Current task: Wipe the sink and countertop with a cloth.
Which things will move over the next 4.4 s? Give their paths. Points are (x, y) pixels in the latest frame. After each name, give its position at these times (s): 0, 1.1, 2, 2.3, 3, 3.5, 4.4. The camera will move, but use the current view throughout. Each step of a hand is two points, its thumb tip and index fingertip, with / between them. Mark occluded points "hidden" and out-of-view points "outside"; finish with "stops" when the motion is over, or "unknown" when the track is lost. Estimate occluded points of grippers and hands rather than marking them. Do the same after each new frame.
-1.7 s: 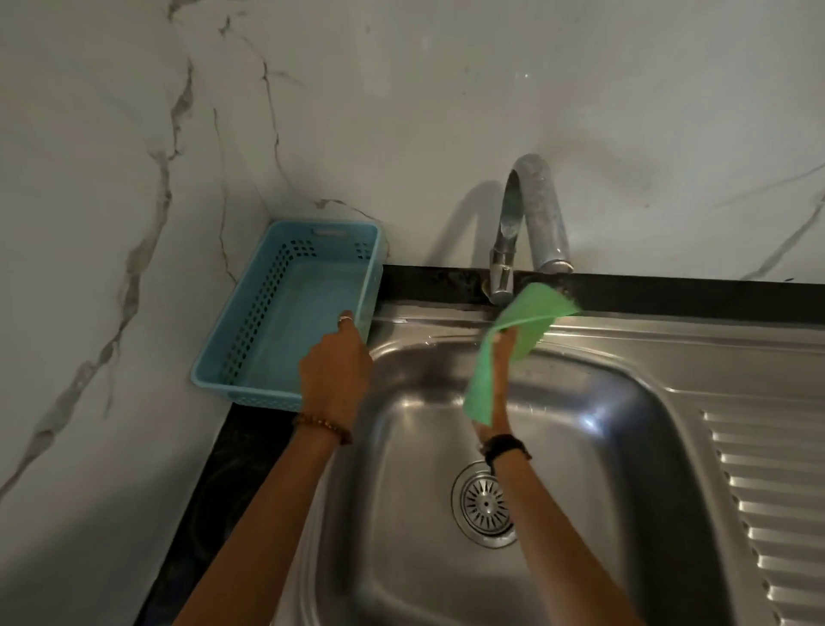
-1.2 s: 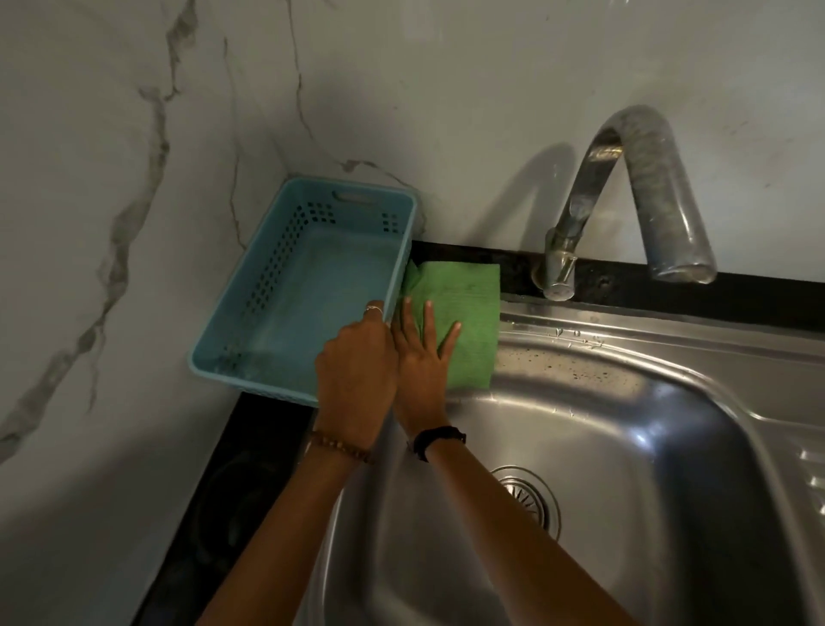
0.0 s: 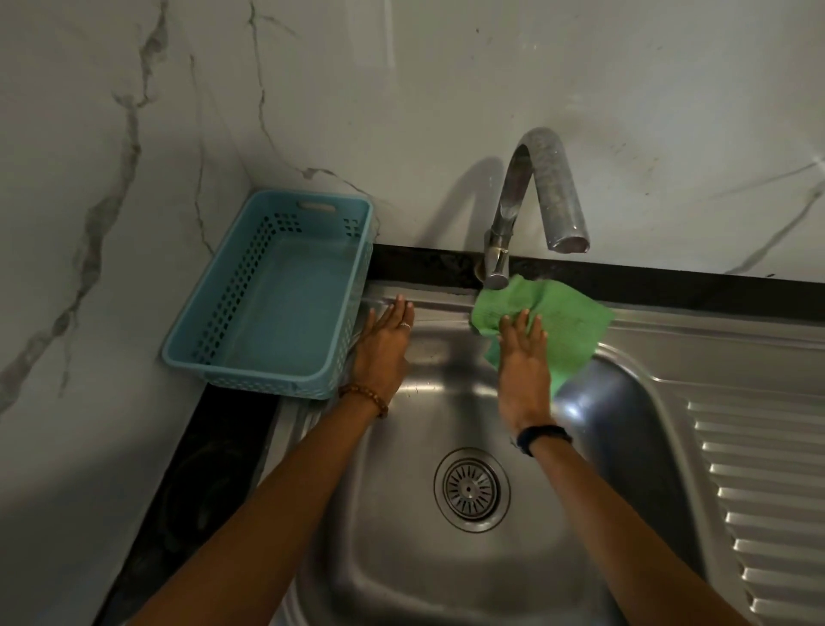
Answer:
green cleaning cloth: (544, 323) (630, 347) (804, 378) outside (720, 377) (789, 393) outside
left hand: (389, 346)/(409, 292) (399, 348)/(406, 294) (624, 373)/(625, 321) (643, 378)/(639, 315) (632, 369)/(620, 304) (703, 358)/(722, 302) (752, 398)/(738, 354)
right hand: (523, 357)/(512, 306) (589, 357)/(586, 315) outside/(824, 337) outside (664, 346)/(678, 306) (720, 377)/(701, 339) (806, 418)/(793, 379)

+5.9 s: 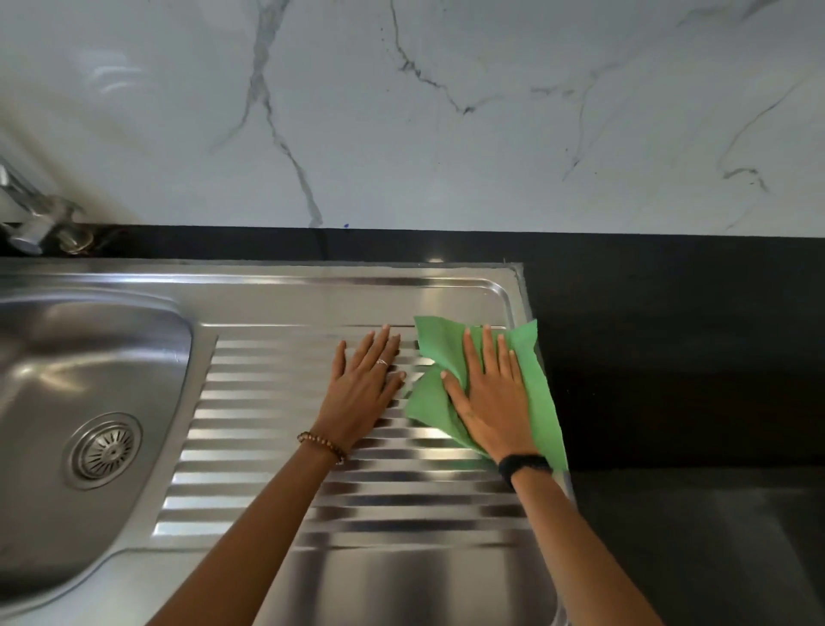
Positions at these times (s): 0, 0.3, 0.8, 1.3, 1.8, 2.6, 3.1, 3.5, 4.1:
green cleaning cloth: (486, 387) (486, 369) (374, 374) (245, 349) (367, 386) (486, 398) (270, 409) (235, 417) (489, 431)
left hand: (398, 370)/(396, 329) (341, 402)/(335, 343) (252, 457)/(201, 386) (234, 453)/(147, 385) (315, 455)/(275, 380) (352, 466)/(344, 402) (231, 492)/(165, 416) (217, 500)/(138, 427) (408, 523)/(384, 443)
right hand: (446, 369)/(472, 329) (452, 348)/(472, 313) (329, 355)/(349, 317) (194, 354)/(189, 320) (326, 388)/(311, 354) (458, 382)/(475, 347) (219, 394)/(229, 358) (190, 423)/(187, 383) (458, 412)/(465, 374)

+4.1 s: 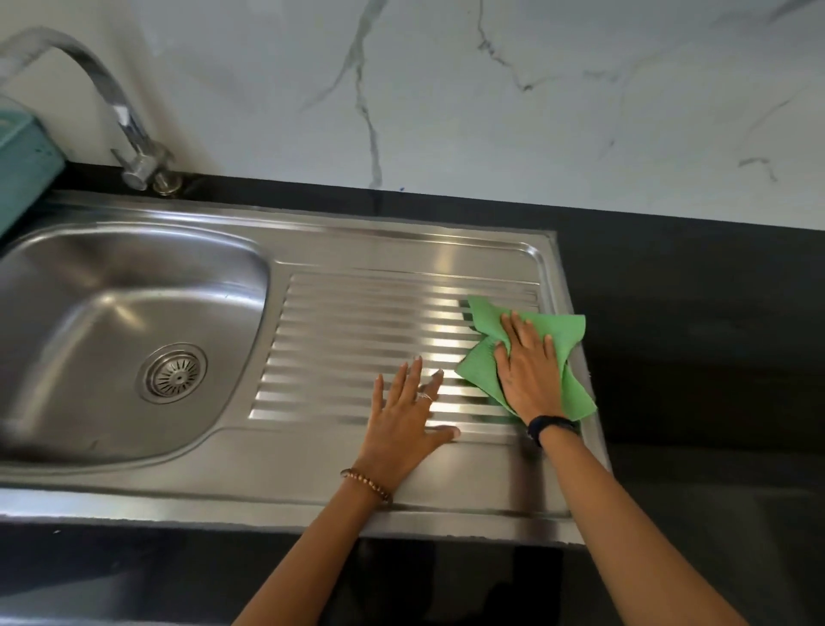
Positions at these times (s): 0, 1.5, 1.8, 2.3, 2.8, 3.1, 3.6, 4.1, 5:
green cleaning cloth: (526, 361) (421, 380) (527, 392) (484, 401) (299, 380) (357, 401) (549, 434) (416, 427) (466, 437)
left hand: (458, 425)/(438, 362) (378, 443)/(323, 366) (417, 468)/(378, 381) (326, 443)/(267, 378) (306, 452)/(208, 390) (360, 484)/(268, 395) (415, 496)/(368, 400) (284, 470)/(230, 399) (390, 491)/(354, 415)
right hand: (501, 343)/(507, 315) (384, 378)/(382, 341) (496, 382)/(505, 347) (441, 380)/(463, 346) (249, 401)/(248, 356) (313, 417)/(308, 372) (515, 421)/(522, 380) (366, 419)/(379, 372) (429, 429)/(436, 384)

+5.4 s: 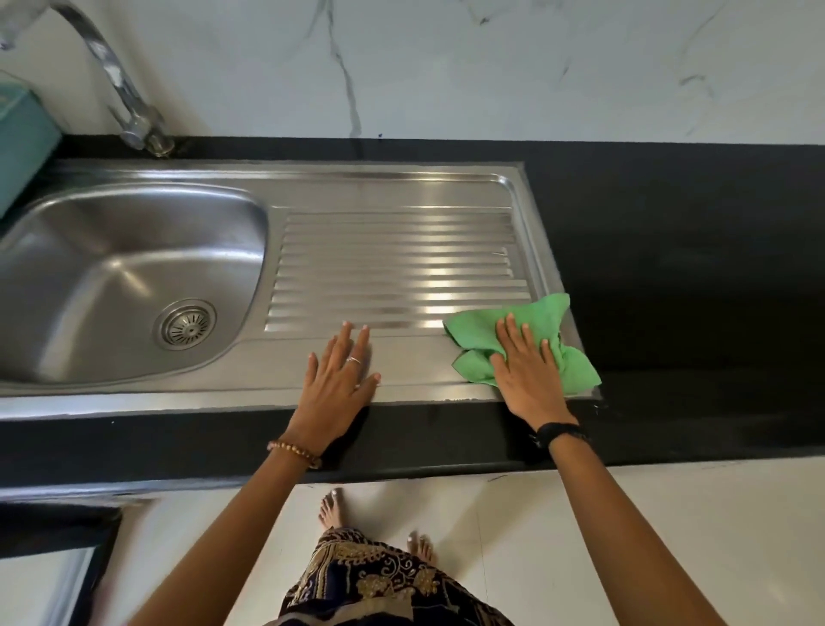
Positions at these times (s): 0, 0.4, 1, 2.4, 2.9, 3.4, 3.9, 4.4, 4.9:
green cleaning cloth: (521, 346) (410, 337) (321, 342) (262, 350) (233, 356) (47, 389) (97, 386) outside outside
left hand: (376, 372)/(354, 321) (292, 377)/(234, 331) (285, 393)/(202, 324) (166, 397)/(144, 357) (101, 392)/(103, 358) outside outside outside outside
right hand: (497, 350)/(503, 316) (377, 348)/(379, 314) (289, 373)/(278, 339) (246, 381)/(238, 347) (227, 393)/(203, 356) (34, 393)/(5, 380) (106, 387)/(57, 389) outside outside

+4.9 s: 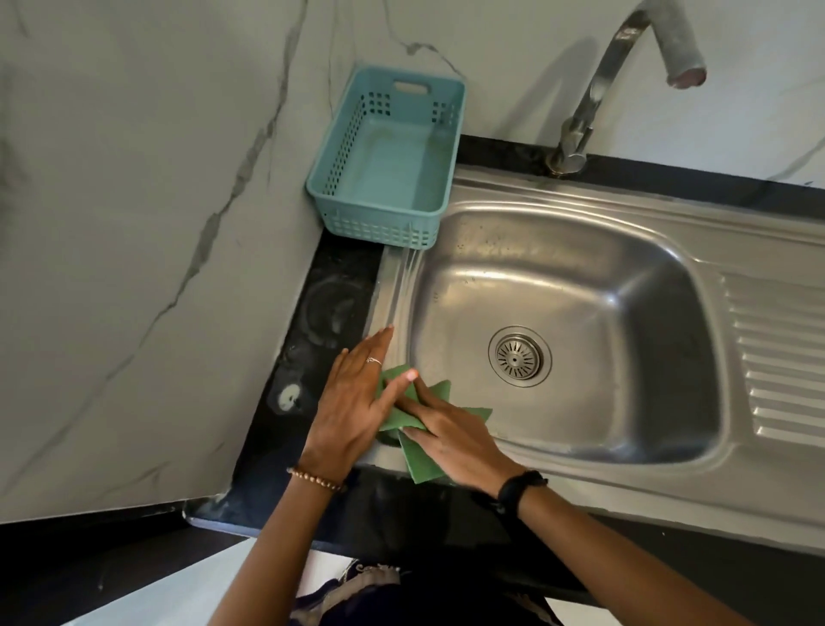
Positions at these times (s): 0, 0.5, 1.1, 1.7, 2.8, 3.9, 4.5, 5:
green cleaning cloth: (425, 419) (426, 310) (489, 431) (514, 436) (661, 437) (669, 397) (663, 309) (660, 264)
left hand: (416, 374)/(393, 322) (423, 379)/(390, 318) (432, 366)/(428, 325) (453, 369)/(458, 329) (589, 446)/(581, 440) (651, 440)/(647, 438) (702, 426)/(678, 426) (718, 377)/(690, 374)
right hand: (398, 424)/(379, 383) (424, 275)/(406, 288) (484, 427)/(492, 447) (502, 429)/(513, 433) (632, 440)/(642, 446) (623, 358)/(627, 394) (677, 343)/(682, 336) (659, 304)/(644, 271)

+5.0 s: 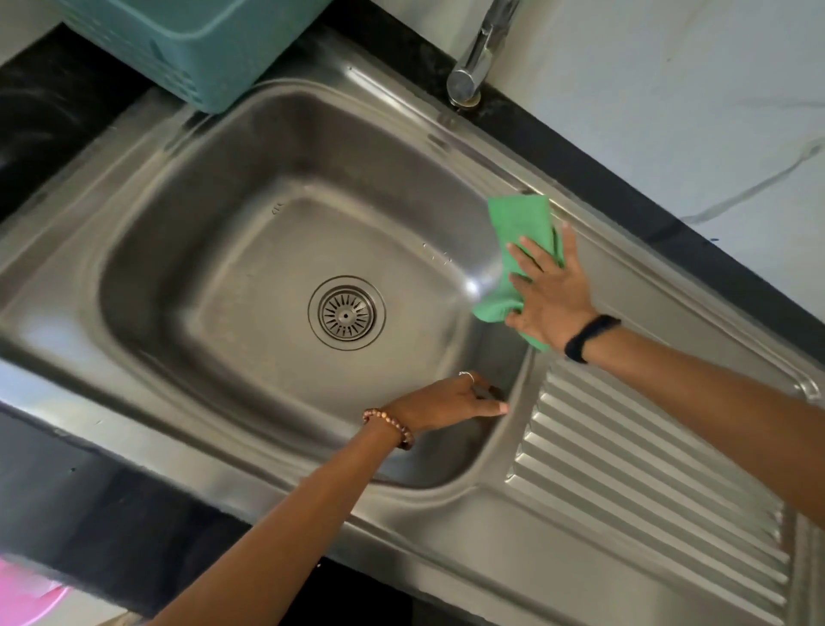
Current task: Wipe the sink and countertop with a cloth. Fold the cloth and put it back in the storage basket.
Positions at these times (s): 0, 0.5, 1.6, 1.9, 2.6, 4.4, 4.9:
green cleaning cloth: (521, 265) (502, 255) (391, 176) (324, 114) (358, 198) hidden (222, 220)
left hand: (508, 409)/(493, 395) (490, 371)/(477, 353) (227, 213)/(224, 146) (222, 207)/(224, 147) (210, 197)/(219, 138) unknown
right hand: (498, 309)/(506, 267) (499, 298)/(492, 265) (401, 211)/(359, 197) (334, 173)/(280, 165) (363, 209)/(351, 192) unknown

